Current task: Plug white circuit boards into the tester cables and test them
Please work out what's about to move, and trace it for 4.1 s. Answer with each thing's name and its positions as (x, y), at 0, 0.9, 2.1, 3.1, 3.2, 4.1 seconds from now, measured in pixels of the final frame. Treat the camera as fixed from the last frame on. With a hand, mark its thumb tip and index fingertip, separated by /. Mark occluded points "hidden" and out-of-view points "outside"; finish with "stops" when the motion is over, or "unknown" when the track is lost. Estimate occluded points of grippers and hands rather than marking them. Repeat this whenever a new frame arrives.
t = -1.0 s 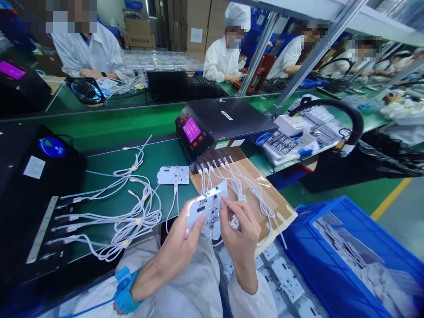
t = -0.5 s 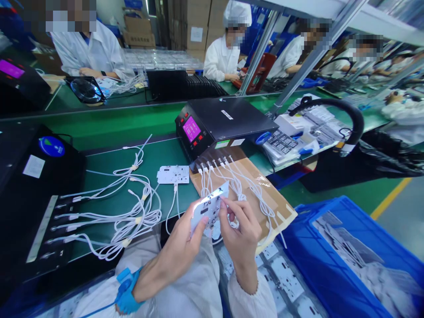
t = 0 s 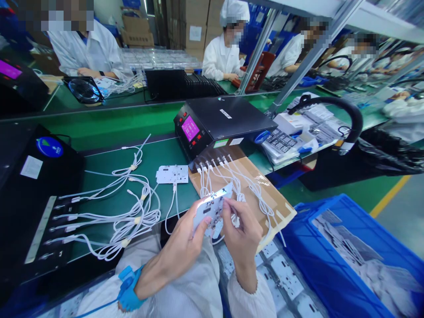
white circuit board: (212, 208) (226, 217) (216, 232) hidden hidden hidden
white circuit board: hidden (223, 209) (209, 199) (232, 222) (230, 219) (225, 217)
white tester cable: hidden (266, 202) (266, 202) (271, 205) (271, 204) (273, 208)
left hand: (210, 215)/(214, 199) (219, 214)/(211, 200) (206, 203)/(196, 187) (235, 225)/(221, 209) (235, 219)/(219, 206) (228, 213)/(216, 194)
right hand: (226, 206)/(223, 201) (234, 243)/(230, 241) (237, 248)/(235, 239) (278, 236)/(273, 230) (273, 231)/(267, 224) (255, 230)/(252, 223)

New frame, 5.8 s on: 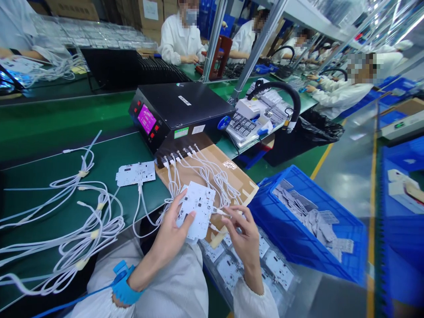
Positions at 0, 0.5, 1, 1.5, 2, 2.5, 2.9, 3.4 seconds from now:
white circuit board: (197, 210) (200, 211) (203, 216) (202, 216) (202, 216) (203, 216) (212, 206) (224, 196)
white tester cable: (230, 189) (226, 184) (221, 175) (219, 175) (219, 175) (219, 175) (219, 175) (228, 171)
left hand: (196, 208)/(187, 190) (202, 208)/(197, 198) (212, 212)/(204, 194) (212, 212)/(206, 196) (217, 215)/(208, 195) (216, 211)/(209, 194) (227, 206)/(218, 189) (184, 155)/(182, 140)
right hand: (228, 215)/(227, 208) (256, 200)/(255, 197) (209, 192)/(210, 190) (211, 195)/(211, 194) (211, 197)/(211, 196) (214, 196)/(212, 193) (228, 231)/(224, 217) (248, 204)/(243, 198)

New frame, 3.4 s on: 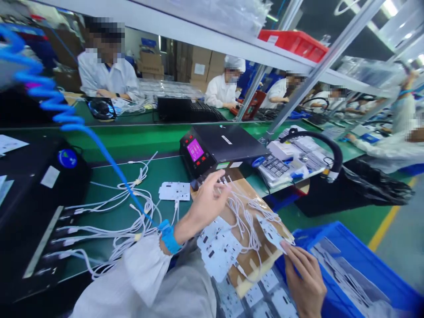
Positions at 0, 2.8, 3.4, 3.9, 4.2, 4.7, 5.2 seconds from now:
white circuit board: (270, 232) hidden hidden (254, 226) stops
white circuit board: hidden outside (118, 215) (97, 195) (94, 188) stops
white tester cable: (258, 208) hidden hidden (241, 200) stops
white tester cable: (129, 188) (129, 188) (129, 188) (142, 179) (138, 178) (130, 182) (129, 182)
left hand: (230, 186)/(227, 172) (19, 238)/outside (117, 213)/(123, 196) (93, 190)/(92, 186) (86, 182)/(87, 178) (86, 179)/(82, 176) (84, 179)/(81, 176)

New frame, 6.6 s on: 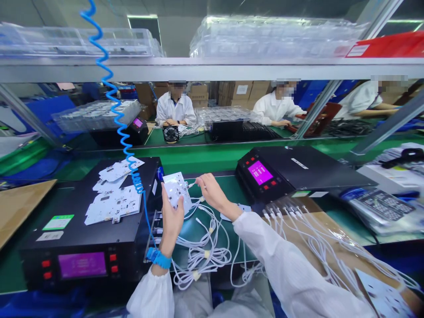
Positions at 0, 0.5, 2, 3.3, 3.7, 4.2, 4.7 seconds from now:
white circuit board: (178, 193) (179, 187) (184, 183) (188, 193) (188, 188) (187, 182) (192, 183)
white tester cable: (198, 201) (196, 204) hidden (200, 200) (198, 201) (197, 200) (206, 197)
white tester cable: hidden hidden hidden (209, 227) (209, 227) (209, 227) (200, 223)
left hand: (183, 194)/(162, 182) (182, 194)/(176, 185) (189, 196)/(184, 185) (185, 197)/(168, 185) (181, 197)/(160, 186) (176, 206)/(159, 191) (178, 194)/(154, 177)
right hand: (196, 179)/(195, 186) (184, 195)/(183, 195) (183, 199)/(178, 201) (196, 185)/(194, 185) (199, 182)/(199, 182) (201, 180)/(201, 182) (188, 205)/(181, 204)

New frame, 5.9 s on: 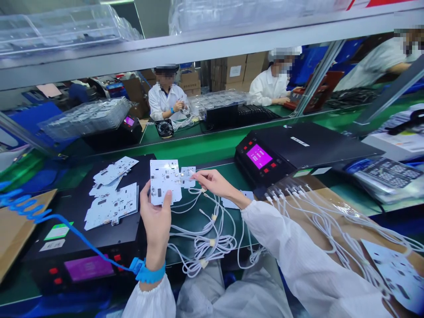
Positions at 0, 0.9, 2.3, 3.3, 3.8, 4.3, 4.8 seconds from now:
white circuit board: (165, 181) (168, 183) (166, 187) (175, 185) (176, 185) (180, 184) (181, 186)
white tester cable: (209, 201) (209, 202) (208, 199) (203, 226) (202, 227) (196, 201) (195, 201)
left hand: (169, 189)/(151, 180) (170, 190)/(153, 177) (166, 190)/(160, 188) (175, 193)/(172, 185) (177, 195)/(172, 184) (175, 189)/(175, 183) (177, 189)/(176, 182)
right hand: (193, 174)/(192, 185) (194, 180)/(200, 191) (205, 174)/(198, 170) (176, 192)/(174, 193) (177, 191)/(174, 194) (190, 180)/(187, 180) (191, 185)/(193, 185)

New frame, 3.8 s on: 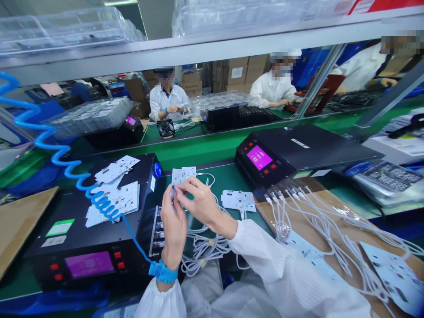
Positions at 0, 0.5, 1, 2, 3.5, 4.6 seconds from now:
stack of white circuit boards: (113, 204) (113, 204) (113, 204) (115, 204) (196, 229) (172, 205)
white tester cable: (202, 226) (196, 200) (195, 201) (190, 204) hidden (198, 195)
white tester cable: (213, 232) (213, 232) (213, 232) (213, 232) hidden (212, 223)
left hand: (177, 195)/(173, 184) (176, 188)/(175, 182) (178, 188)/(176, 182) (115, 209)/(87, 208) (190, 224)/(187, 215) (170, 206)/(163, 203)
right hand: (178, 191)/(174, 194) (190, 180)/(187, 180) (191, 185)/(193, 185) (188, 185)/(189, 185) (201, 205)/(201, 204) (206, 207)/(206, 205)

